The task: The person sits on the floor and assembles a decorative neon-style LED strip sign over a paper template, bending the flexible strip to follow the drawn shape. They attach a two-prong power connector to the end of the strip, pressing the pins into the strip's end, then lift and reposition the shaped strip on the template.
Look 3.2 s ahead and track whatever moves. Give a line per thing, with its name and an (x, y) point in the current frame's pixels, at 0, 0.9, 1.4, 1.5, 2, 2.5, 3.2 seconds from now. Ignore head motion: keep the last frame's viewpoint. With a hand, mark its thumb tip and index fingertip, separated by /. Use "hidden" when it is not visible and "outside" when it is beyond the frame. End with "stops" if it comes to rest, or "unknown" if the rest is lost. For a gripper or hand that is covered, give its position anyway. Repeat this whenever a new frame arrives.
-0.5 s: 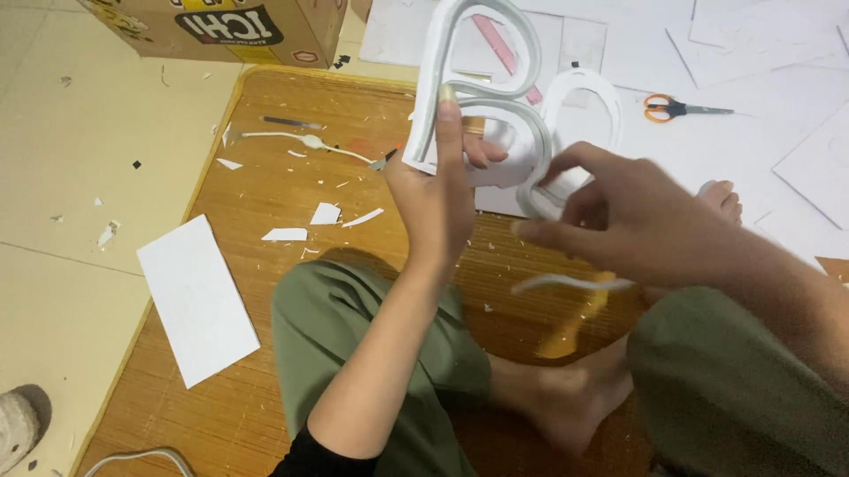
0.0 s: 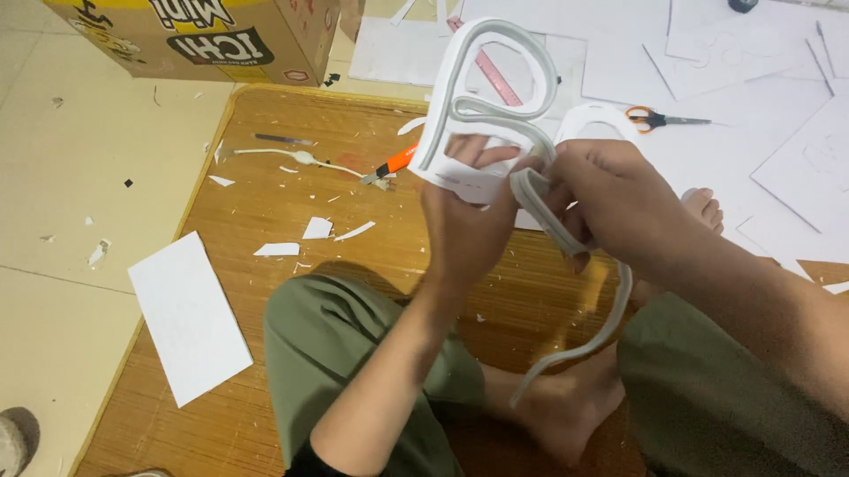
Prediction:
white foam letter cutout: (511, 126) (517, 145) (516, 145) (508, 143) (502, 142) (500, 202) (521, 165)
flexible grey-white LED strip: (541, 156) (562, 171) (557, 173) (551, 179) (598, 183) (560, 201) (525, 217)
left hand: (528, 160)/(516, 156) (549, 182)/(562, 144) (542, 168)/(545, 148) (551, 167)/(553, 181) (488, 168)/(488, 148) (447, 200)/(474, 202) (424, 159)/(478, 166)
right hand: (551, 161)/(541, 201) (572, 178)/(583, 233) (569, 177)/(574, 235) (557, 192)/(575, 245) (627, 178)/(613, 224) (581, 231)/(579, 270) (523, 228)/(545, 262)

